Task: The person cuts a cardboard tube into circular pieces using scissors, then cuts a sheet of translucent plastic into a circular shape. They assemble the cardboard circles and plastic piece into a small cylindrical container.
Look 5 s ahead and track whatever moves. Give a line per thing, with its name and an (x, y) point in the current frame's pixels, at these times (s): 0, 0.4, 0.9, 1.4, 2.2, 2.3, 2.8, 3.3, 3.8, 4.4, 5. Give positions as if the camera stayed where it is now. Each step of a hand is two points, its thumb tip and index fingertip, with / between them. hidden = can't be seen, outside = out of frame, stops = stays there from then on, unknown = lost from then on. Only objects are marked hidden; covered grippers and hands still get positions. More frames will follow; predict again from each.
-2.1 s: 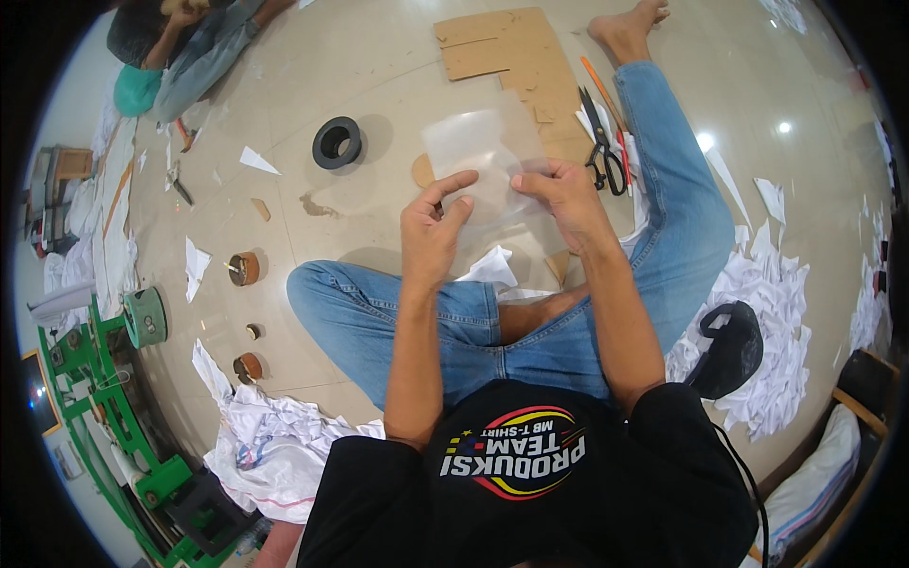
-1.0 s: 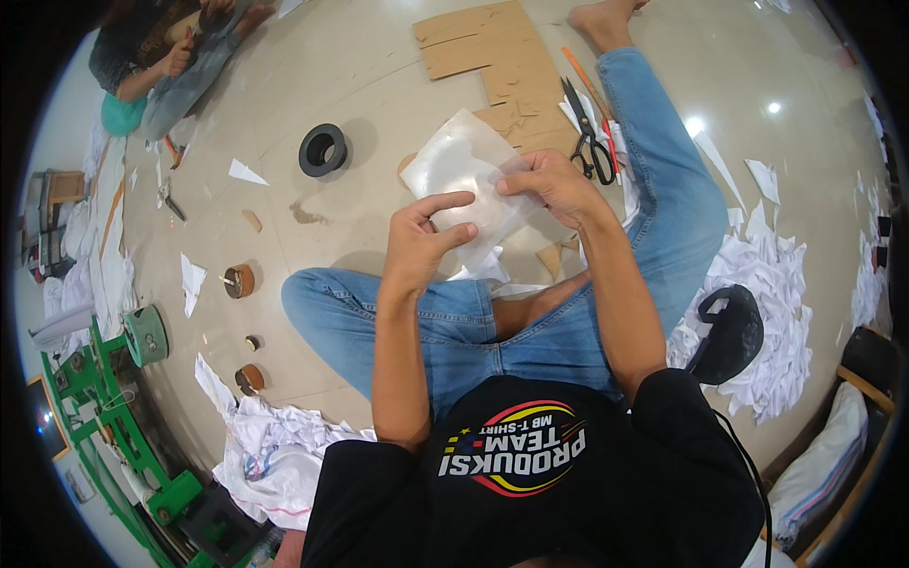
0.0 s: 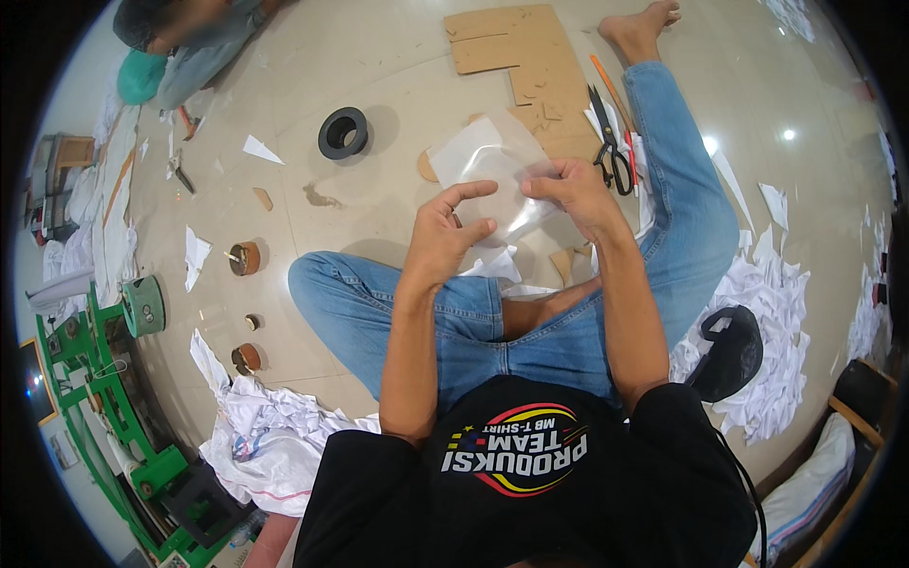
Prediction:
translucent plastic sheet with cardboard disc: (491, 176) (491, 175) (441, 151) (402, 120) (423, 113) (427, 112) (447, 116) (451, 103) (443, 102) (438, 102) (432, 106)
large black scissors: (608, 143) (608, 143) (608, 139) (607, 140) (570, 89) (570, 88) (577, 79) (586, 66) (593, 62) (589, 57) (585, 62)
left hand: (494, 228)/(490, 193) (498, 227)/(488, 186) (461, 181)/(435, 152) (442, 153)/(403, 135) (468, 154)/(421, 132) (472, 156)/(425, 134) (485, 158)/(452, 133) (499, 154)/(459, 120) (495, 153)/(461, 120) (482, 157)/(456, 122) (476, 153)/(446, 122)
right hand: (523, 187)/(518, 178) (522, 187)/(515, 179) (605, 159)/(615, 149) (600, 156)/(615, 147) (494, 143)/(526, 117) (493, 139)/(525, 114) (507, 134)/(530, 103) (521, 119)/(542, 86) (518, 111)/(551, 78) (514, 103)/(545, 70) (509, 106)/(539, 73)

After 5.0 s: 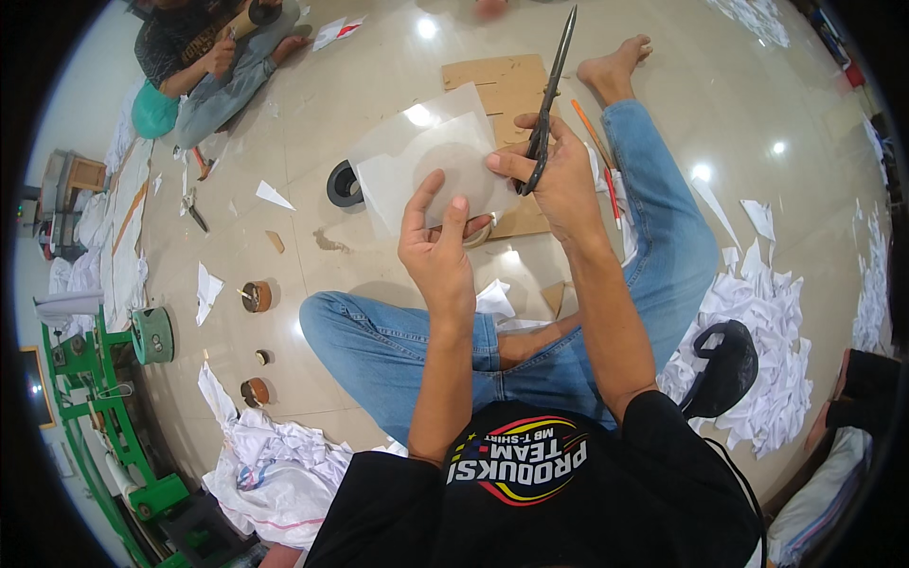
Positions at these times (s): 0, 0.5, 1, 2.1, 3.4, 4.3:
large black scissors: (545, 114) (547, 119) (545, 123) (500, 259) (513, 253) (531, 258)
left hand: (463, 199)/(439, 173) (467, 199)/(438, 174) (465, 201)/(431, 176) (449, 194)/(419, 174) (469, 199)/(441, 179) (474, 205)/(447, 180)
right hand: (489, 157)/(515, 124) (492, 159)/(518, 127) (493, 161)/(517, 130) (483, 301)/(484, 279) (500, 288)/(496, 281) (517, 302)/(519, 283)

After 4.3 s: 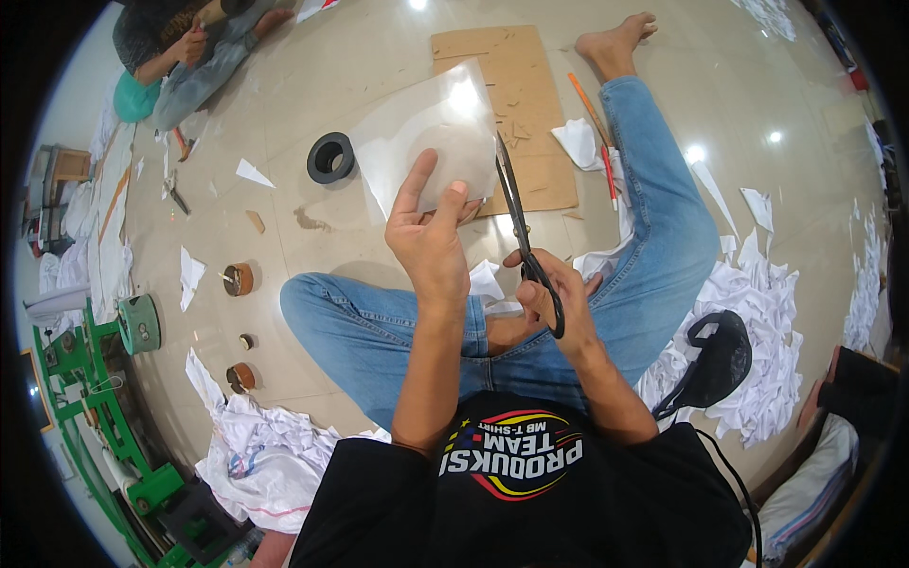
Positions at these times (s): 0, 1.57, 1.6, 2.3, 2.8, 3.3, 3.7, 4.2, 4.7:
translucent plastic sheet with cardboard disc: (428, 141) (461, 155) (461, 155) (463, 156) (465, 156) (464, 156) (462, 158) (461, 156) (421, 141)
large black scissors: (523, 241) (561, 119) (561, 119) (573, 98) (575, 101) (574, 102) (572, 104) (574, 105) (518, 242)
left hand: (461, 183)/(432, 156) (476, 195)/(465, 165) (476, 196)/(464, 166) (477, 199)/(467, 168) (478, 200)/(469, 169) (478, 201)/(469, 169) (488, 201)/(467, 170) (490, 201)/(462, 169) (459, 183)/(419, 161)
right hand: (507, 290)/(509, 267) (503, 163)/(529, 138) (503, 165)/(529, 139) (515, 139)/(542, 113) (517, 140)/(545, 115) unknown

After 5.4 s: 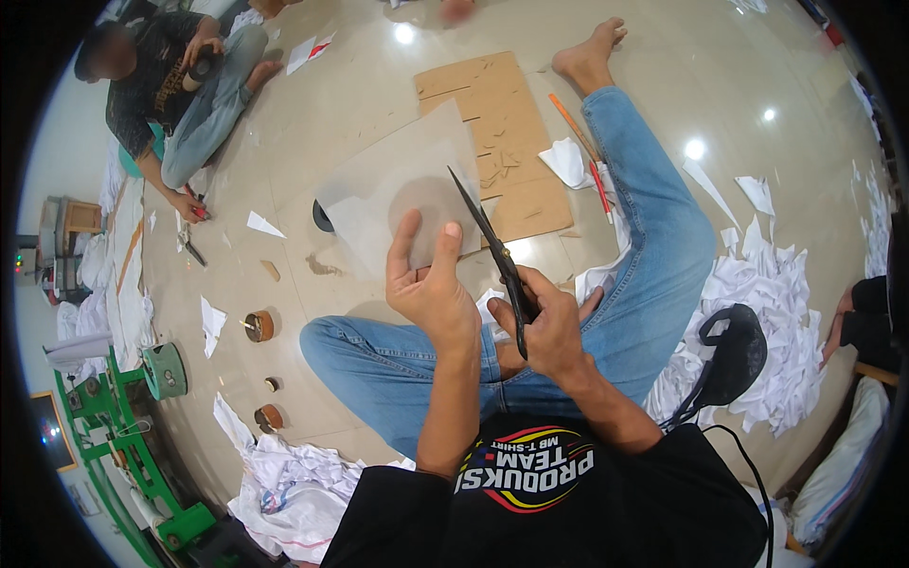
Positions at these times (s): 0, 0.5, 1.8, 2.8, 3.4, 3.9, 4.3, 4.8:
translucent plastic sheet with cardboard disc: (405, 192) (416, 190) (438, 199) (461, 204) (468, 210) (461, 220) (434, 218) (438, 227)
large black scissors: (498, 256) (508, 259) (526, 255) (526, 249) (528, 245) (532, 243) (544, 264) (525, 263)
left hand: (449, 224)/(413, 212) (457, 226)/(424, 209) (468, 236)/(441, 211) (484, 251)/(459, 224) (491, 260)/(476, 231) (494, 269)/(483, 240) (462, 270)/(452, 237) (474, 273)/(460, 241)
right hand: (490, 306)/(505, 274) (495, 311)/(507, 287) (519, 302)/(529, 282) (524, 300)/(535, 283) (524, 292)/(531, 282) (526, 288)/(532, 280) (549, 318)/(551, 292) (526, 320)/(533, 289)

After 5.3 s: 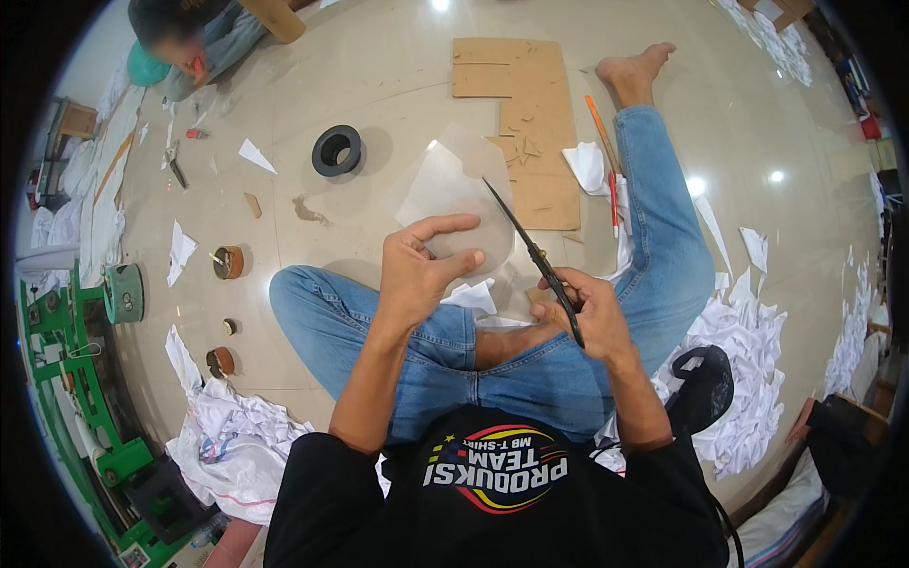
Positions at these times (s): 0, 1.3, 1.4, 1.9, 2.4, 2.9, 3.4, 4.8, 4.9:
translucent plastic sheet with cardboard disc: (457, 199) (464, 209) (465, 208) (474, 216) (486, 225) (504, 246) (504, 228) (503, 165) (502, 169)
large black scissors: (535, 256) (539, 256) (538, 255) (536, 255) (537, 255) (553, 262) (559, 198) (598, 166) (596, 167)
left hand: (484, 259)/(475, 222) (463, 275)/(469, 241) (465, 275)/(470, 241) (466, 284)/(474, 253) (481, 288)/(491, 258) (501, 296)/(516, 270) (503, 289)/(515, 266) (450, 203)/(455, 201) (447, 200)/(455, 200)
right hand: (529, 310)/(543, 289) (540, 318)/(554, 281) (541, 316)/(556, 284) (536, 322)/(554, 280) (538, 314)/(552, 289) (549, 309)/(557, 296) (533, 260)/(546, 225) (525, 191)/(561, 171) (523, 190)/(561, 172)

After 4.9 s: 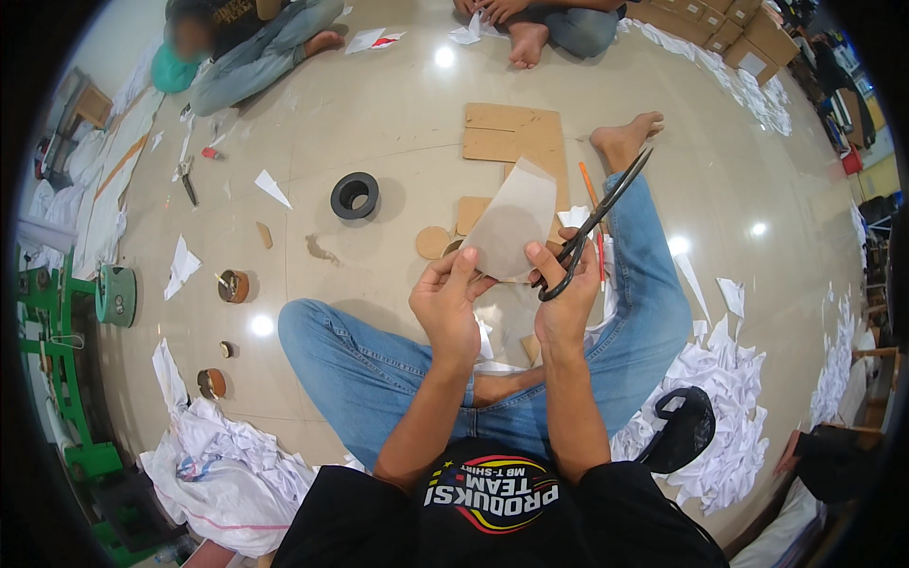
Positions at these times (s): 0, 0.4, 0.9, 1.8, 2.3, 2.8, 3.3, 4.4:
left hand: (465, 249)/(470, 250) (463, 249)/(466, 251) (463, 250)/(463, 252) (468, 252)/(469, 253) (475, 255)/(475, 255) (477, 256)/(475, 255) (478, 254)/(463, 249) (523, 267)/(507, 239)

